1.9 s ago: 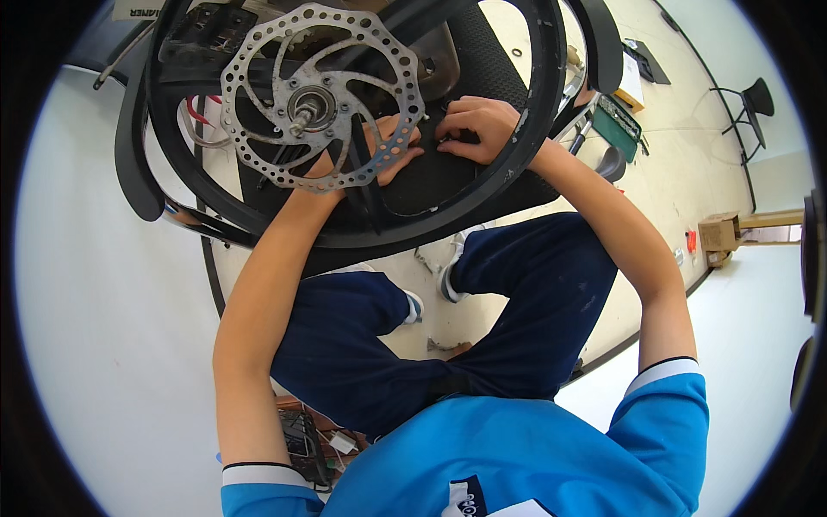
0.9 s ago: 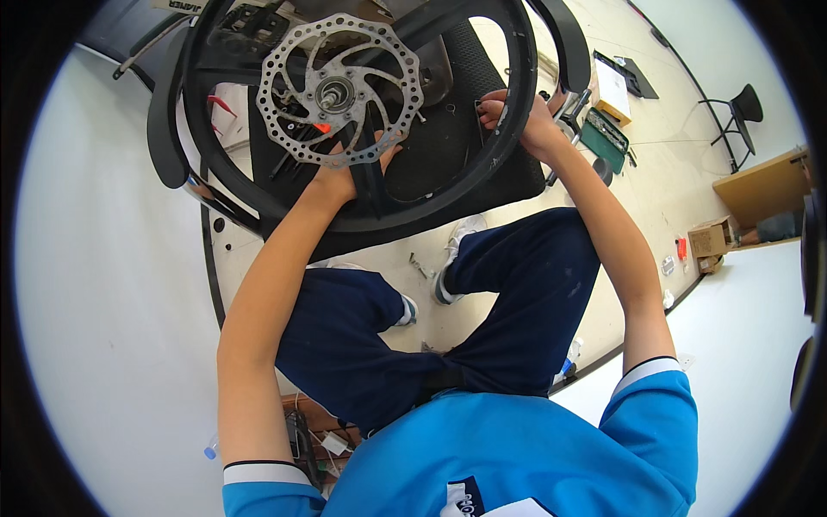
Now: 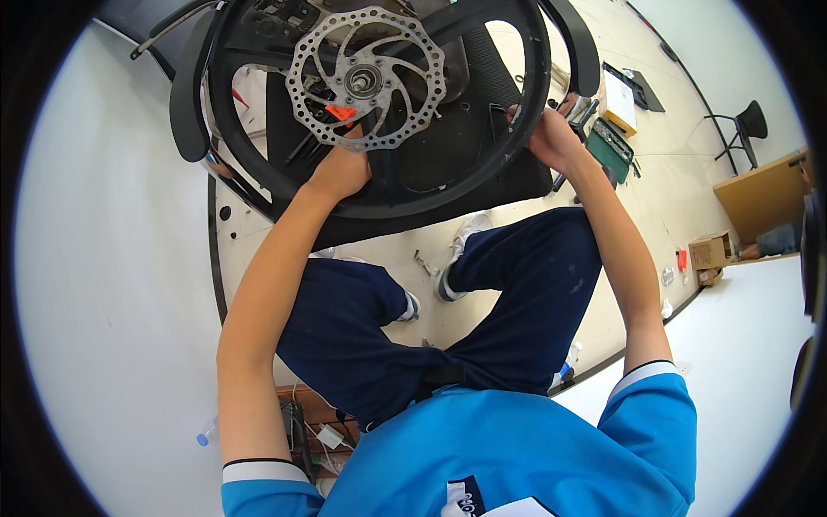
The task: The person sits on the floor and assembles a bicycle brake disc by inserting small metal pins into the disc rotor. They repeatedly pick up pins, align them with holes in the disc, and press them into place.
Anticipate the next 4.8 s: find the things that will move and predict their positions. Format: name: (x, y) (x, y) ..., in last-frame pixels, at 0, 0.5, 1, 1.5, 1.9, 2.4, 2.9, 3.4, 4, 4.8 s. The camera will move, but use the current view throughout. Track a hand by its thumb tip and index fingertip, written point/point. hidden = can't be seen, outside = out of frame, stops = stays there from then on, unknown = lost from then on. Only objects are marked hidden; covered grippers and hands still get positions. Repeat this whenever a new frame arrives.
small silver bolt: hidden hidden hidden hidden (416, 204) (417, 118) (398, 83) (393, 80) (388, 85) hidden
handful of small metal bolts: hidden hidden (348, 157) (422, 264) hidden hidden hidden hidden hidden hidden
left hand: (370, 156)/(380, 137) (359, 155)/(361, 141) (358, 166)/(356, 156) (431, 268)/(435, 255) (413, 215)/(408, 193) (386, 128)/(364, 113) (347, 85)/(338, 101) (346, 82)/(338, 103) (352, 82)/(334, 96) (390, 81)/(368, 71)
right hand: (526, 106)/(507, 108) (556, 138)/(542, 124) (471, 201)/(454, 201) (420, 234)/(408, 244) (425, 193)/(423, 205) (429, 122)/(427, 113) (410, 91)/(408, 79) (408, 84)/(411, 78) (399, 87)/(399, 74) (394, 91)/(402, 83)

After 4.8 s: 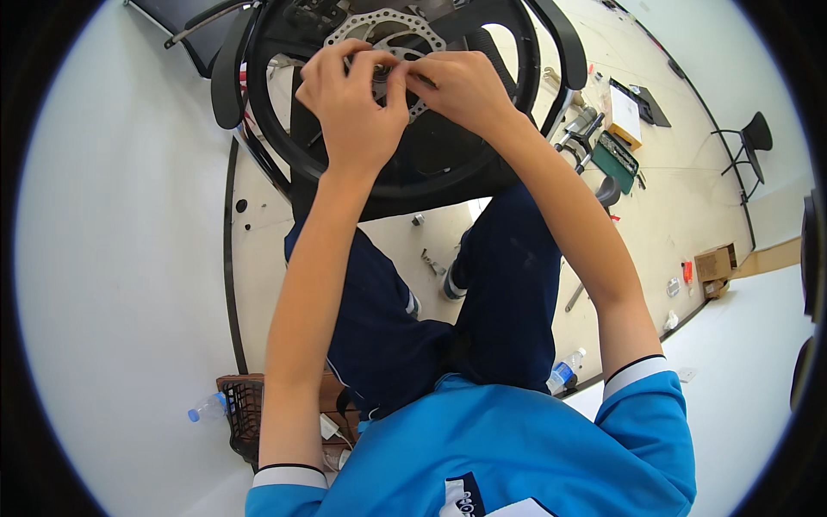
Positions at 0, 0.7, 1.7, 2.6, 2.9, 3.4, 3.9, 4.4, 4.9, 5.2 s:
black L-shaped hex key: hidden hidden hidden hidden hidden (471, 55) (399, 83) (408, 82) (419, 80) (436, 58)
left hand: (401, 70)/(383, 60) (404, 68)/(394, 66) (398, 72)/(395, 68) (401, 77)/(397, 65) (400, 75)/(396, 63) (398, 72)/(396, 62) (396, 75)/(399, 63) (395, 73)/(401, 65) (403, 95)/(348, 57) (410, 97)/(365, 54)
right hand: (404, 81)/(412, 75) (439, 142)/(444, 137) (475, 106)/(476, 101) (513, 142)/(517, 149) (538, 146)/(536, 150) (429, 64)/(426, 63) (402, 77)/(410, 71) (408, 80)/(393, 63) (407, 78)/(407, 69) (407, 71)/(422, 62)

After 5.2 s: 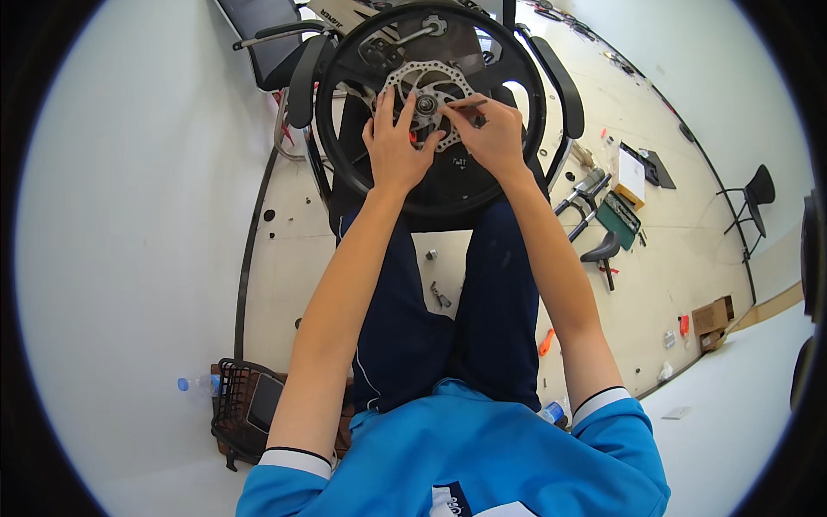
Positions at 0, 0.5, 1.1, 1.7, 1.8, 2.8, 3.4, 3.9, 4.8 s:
black L-shaped hex key: (465, 105) (464, 108) (452, 97) (452, 98) (449, 95) (454, 91) (461, 97) (450, 107) (463, 117)
right hand: (443, 114)/(454, 109) (442, 111)/(451, 105) (433, 112)/(450, 108) (431, 102)/(441, 98) (431, 103)/(440, 97) (441, 107)/(446, 100) (440, 110)/(440, 102) (436, 109)/(445, 107) (487, 132)/(486, 129)

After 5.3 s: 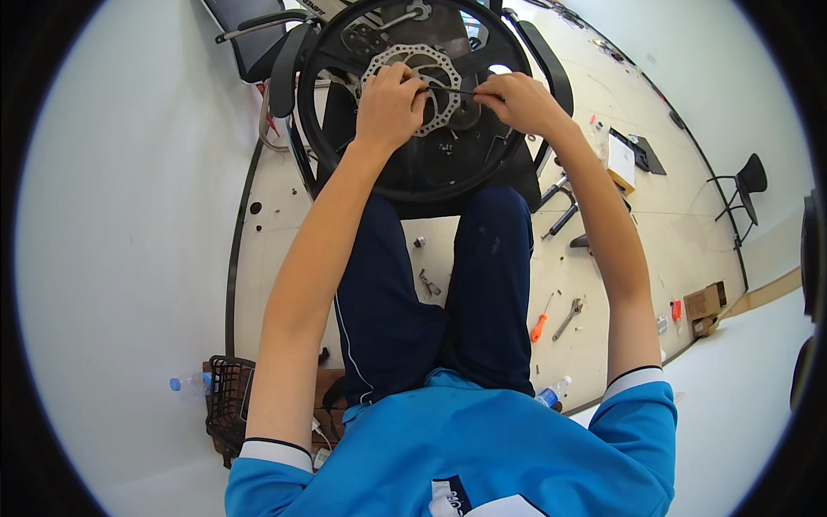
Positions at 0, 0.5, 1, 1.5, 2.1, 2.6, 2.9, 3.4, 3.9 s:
black L-shaped hex key: (452, 90) (448, 79) (448, 81) (445, 78) (447, 98) (456, 109) (462, 114) (460, 117) (457, 120)
left hand: (425, 95)/(421, 89) (430, 94)/(422, 91) (428, 96)/(420, 92) (428, 111)/(398, 73) (427, 110)/(399, 75) (430, 112)/(397, 74) (432, 134)/(391, 84) (420, 137)/(391, 89) (421, 137)/(390, 90)
right hand: (481, 98)/(479, 93) (472, 66)/(471, 59) (468, 77)/(482, 64) (465, 73)/(477, 60) (464, 109)/(484, 115) (472, 147)/(481, 121) (480, 152)/(493, 128) (477, 158)/(489, 135) (470, 164)/(481, 142)

